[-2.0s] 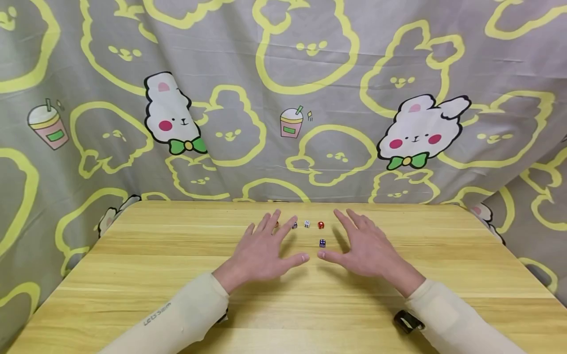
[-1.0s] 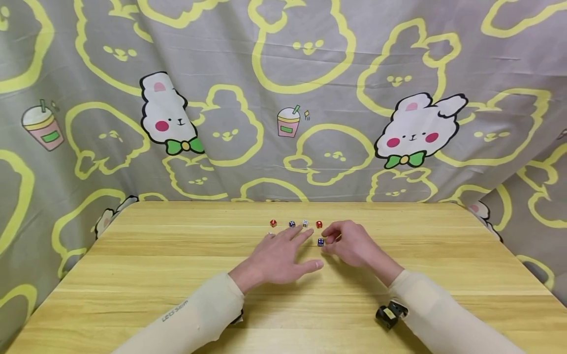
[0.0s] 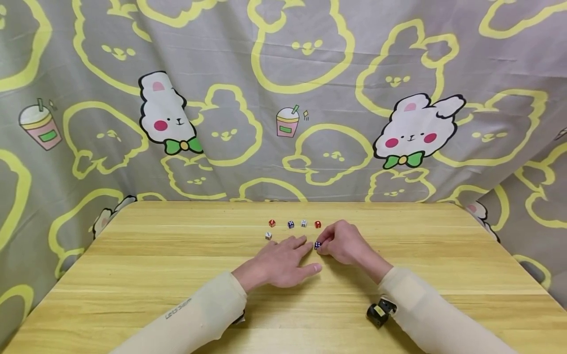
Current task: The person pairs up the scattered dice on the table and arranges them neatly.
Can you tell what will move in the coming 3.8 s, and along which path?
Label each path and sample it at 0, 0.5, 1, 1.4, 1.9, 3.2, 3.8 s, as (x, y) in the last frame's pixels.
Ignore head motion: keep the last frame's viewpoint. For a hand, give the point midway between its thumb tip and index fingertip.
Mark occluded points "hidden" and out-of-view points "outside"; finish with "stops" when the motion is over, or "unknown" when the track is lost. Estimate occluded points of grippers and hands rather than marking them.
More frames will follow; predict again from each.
blue die: (318, 246) (315, 253) (310, 264) (306, 274) (305, 283) (299, 294) (299, 293)
left hand: (317, 255) (309, 262) (304, 273) (303, 283) (303, 286) (299, 303) (299, 302)
right hand: (319, 251) (316, 259) (312, 271) (308, 282) (308, 291) (304, 303) (304, 302)

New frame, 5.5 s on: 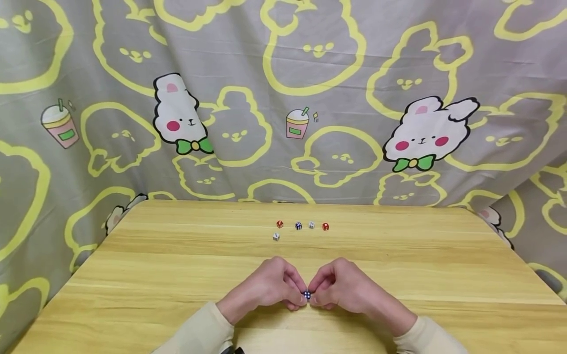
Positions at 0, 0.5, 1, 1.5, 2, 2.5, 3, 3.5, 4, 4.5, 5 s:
right hand: (312, 301) (317, 267) (310, 237) (306, 225) (301, 220) (298, 219) (299, 223) (302, 226) stops

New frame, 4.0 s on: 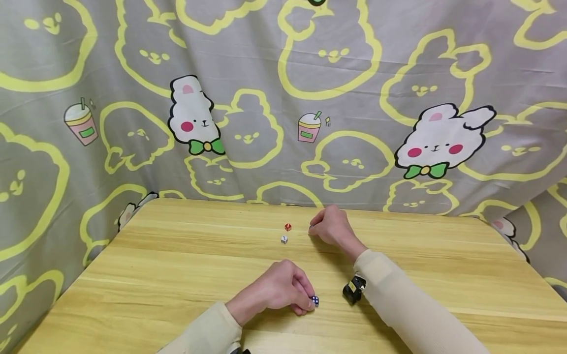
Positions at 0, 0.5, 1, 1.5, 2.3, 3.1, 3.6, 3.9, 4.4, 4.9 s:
blue die: (311, 226) (310, 230) (310, 230) (309, 228) (313, 231) (326, 243) (328, 259) (327, 276) (328, 297) (324, 308)
right hand: (311, 231) (311, 233) (310, 233) (309, 231) (313, 234) (326, 248) (328, 265) (326, 282) (327, 305) (324, 316)

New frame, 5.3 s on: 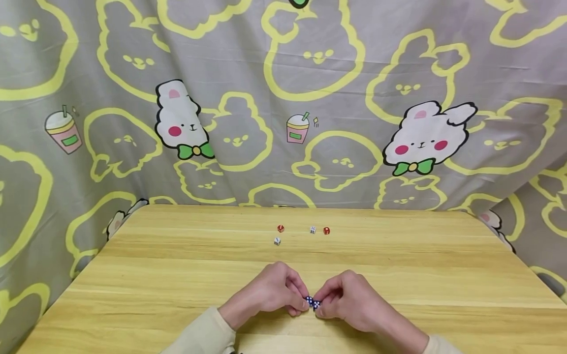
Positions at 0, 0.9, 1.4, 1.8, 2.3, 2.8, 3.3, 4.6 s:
left hand: (309, 308) (308, 309) (308, 309) (308, 308) (309, 303) (302, 283) (288, 259) (271, 239)

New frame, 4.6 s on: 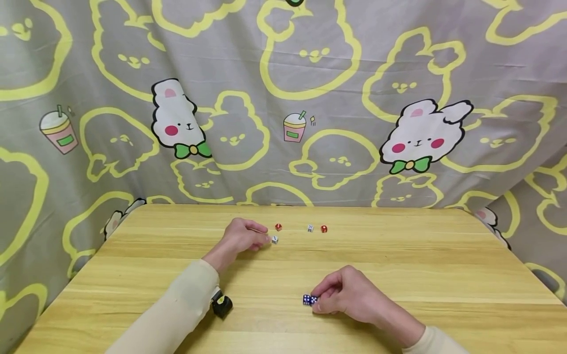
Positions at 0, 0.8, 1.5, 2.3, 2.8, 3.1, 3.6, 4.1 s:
white die: (275, 239) (275, 239) (275, 239) (279, 243) (281, 248) (284, 251) (291, 258) (301, 268)
left hand: (269, 237) (272, 240) (276, 242) (280, 246) (283, 252) (285, 256) (293, 263) (304, 273)

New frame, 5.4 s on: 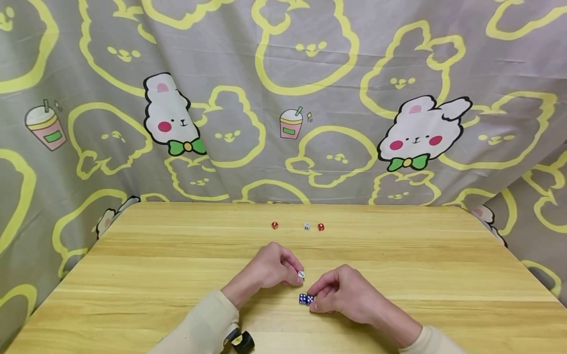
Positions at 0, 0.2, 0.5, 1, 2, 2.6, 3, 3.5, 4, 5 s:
right hand: (310, 307) (310, 307) (310, 306) (310, 306) (309, 305) (309, 302) (311, 283) (316, 253) (317, 236) (310, 227)

